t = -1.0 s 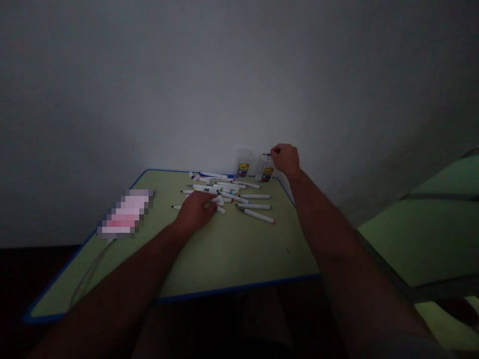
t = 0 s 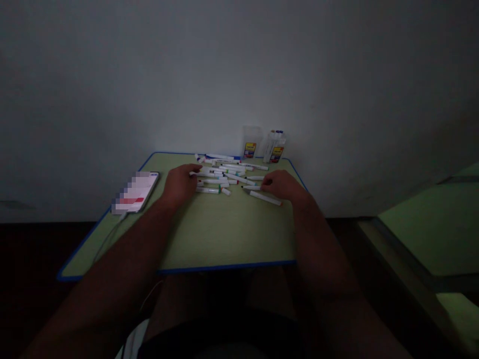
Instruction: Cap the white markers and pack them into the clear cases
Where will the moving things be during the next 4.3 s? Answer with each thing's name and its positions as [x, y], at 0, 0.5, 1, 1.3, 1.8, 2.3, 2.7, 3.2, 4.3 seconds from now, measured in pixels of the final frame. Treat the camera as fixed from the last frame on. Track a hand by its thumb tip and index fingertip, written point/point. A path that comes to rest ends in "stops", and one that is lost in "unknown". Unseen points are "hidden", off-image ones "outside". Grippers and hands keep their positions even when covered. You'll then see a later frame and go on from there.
white marker with orange end: [264, 197] [263, 197] [261, 197] [257, 193] [253, 188] [252, 187] [255, 182] stops
left hand: [194, 176]/[201, 167] [212, 185]/[217, 178] [219, 190]/[223, 184] [223, 192]/[228, 186] [221, 192]/[229, 189] [223, 193]/[229, 191] [218, 186]/[220, 183] stops
right hand: [262, 188]/[263, 188] [261, 197]/[260, 196] [256, 194]/[255, 193] [251, 186]/[252, 186] [252, 188]/[248, 185] [251, 188]/[249, 184] [252, 180]/[252, 177] stops

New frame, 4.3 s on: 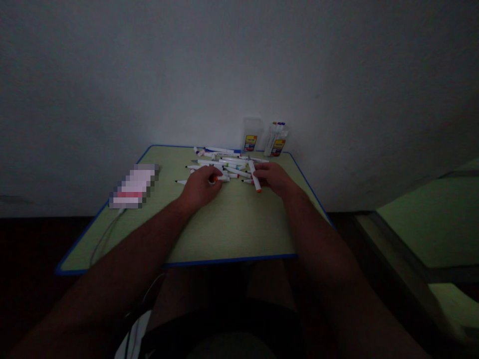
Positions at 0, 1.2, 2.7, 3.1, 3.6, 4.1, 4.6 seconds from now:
white marker with orange end: [254, 176] [248, 182] [243, 181] [242, 172] [237, 172] stops
right hand: [252, 175]/[250, 171] [249, 182]/[248, 183] [245, 181]/[248, 179] [246, 175]/[249, 169] [244, 178]/[242, 169] [248, 174]/[247, 168] [246, 176]/[246, 172]

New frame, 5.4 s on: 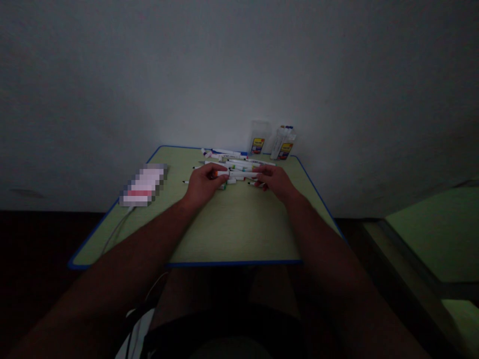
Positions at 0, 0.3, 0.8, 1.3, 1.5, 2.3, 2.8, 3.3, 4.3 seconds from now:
right hand: [253, 176]/[252, 173] [253, 178]/[251, 175] [251, 177]/[250, 169] [251, 175]/[249, 169] [255, 169]/[253, 167] [259, 166]/[255, 165] [260, 166]/[257, 166] [258, 170]/[256, 169] [257, 170]/[255, 169]

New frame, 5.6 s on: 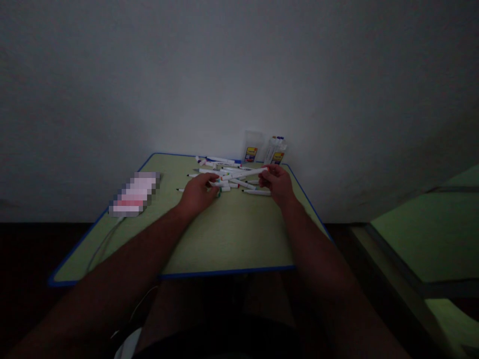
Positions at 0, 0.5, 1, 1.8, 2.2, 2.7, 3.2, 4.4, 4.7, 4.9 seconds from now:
white marker with orange end: [249, 174] [264, 165] [302, 129] [285, 140] [283, 146] [282, 147] [283, 149] hidden hidden hidden
white cap with orange end: [228, 177] [246, 170] [281, 138] hidden hidden hidden hidden hidden hidden hidden
left hand: [216, 187]/[218, 178] [219, 190]/[223, 182] [220, 190]/[224, 183] [220, 190]/[224, 184] [221, 190]/[225, 185] [221, 190]/[224, 185] [221, 190]/[224, 185] [200, 177]/[203, 172] [195, 175]/[198, 170] [194, 174]/[197, 170]
right hand: [261, 171]/[263, 168] [281, 157]/[284, 157] [319, 117]/[323, 114] [293, 133]/[290, 129] [287, 138]/[285, 136] [285, 142]/[284, 139] [285, 143]/[286, 138] [269, 167]/[265, 175] [267, 178]/[266, 178] [264, 182]/[263, 181]

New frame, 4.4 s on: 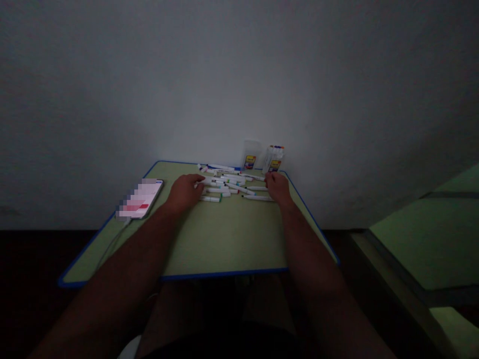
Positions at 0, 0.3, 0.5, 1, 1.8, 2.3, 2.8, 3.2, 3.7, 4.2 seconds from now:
left hand: [202, 184]/[204, 179] [197, 182]/[200, 177] [196, 181]/[199, 177] [184, 173]/[185, 169] [195, 180]/[196, 176] [207, 188]/[209, 184] [214, 192]/[217, 189] [214, 192]/[217, 190] [219, 195]/[220, 189] [225, 201]/[227, 197]
right hand: [267, 174]/[264, 181] [265, 185]/[264, 185] [263, 188]/[262, 188] [262, 195]/[261, 194] [258, 202]/[255, 201] [251, 198]/[249, 196] [252, 189]/[253, 191] stops

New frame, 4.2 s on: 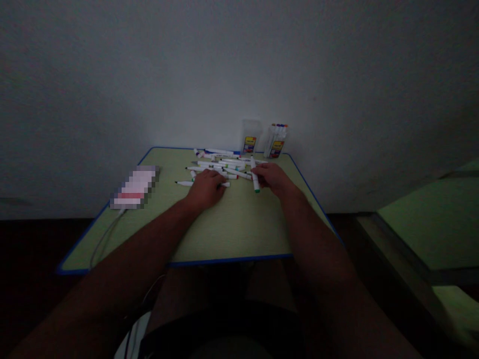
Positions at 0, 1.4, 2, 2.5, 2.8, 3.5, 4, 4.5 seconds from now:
white marker with green end: [254, 176] [253, 177] [252, 177] [252, 178] [254, 180] [248, 184] [243, 184] [241, 183]
white cap with green end: [225, 184] [217, 177] [218, 176] [217, 175] [219, 174] [220, 175] [223, 179] [225, 181]
left hand: [223, 187]/[226, 183] [219, 179]/[220, 175] [222, 177]/[222, 173] [222, 177]/[222, 177] [219, 174]/[218, 172] [215, 175]/[217, 173] [221, 179]/[223, 177] [223, 181]/[225, 179]
right hand: [250, 171]/[252, 173] [249, 173]/[251, 174] [248, 173]/[251, 175] [249, 173]/[250, 175] [249, 173]/[249, 175] [244, 182]/[246, 186] stops

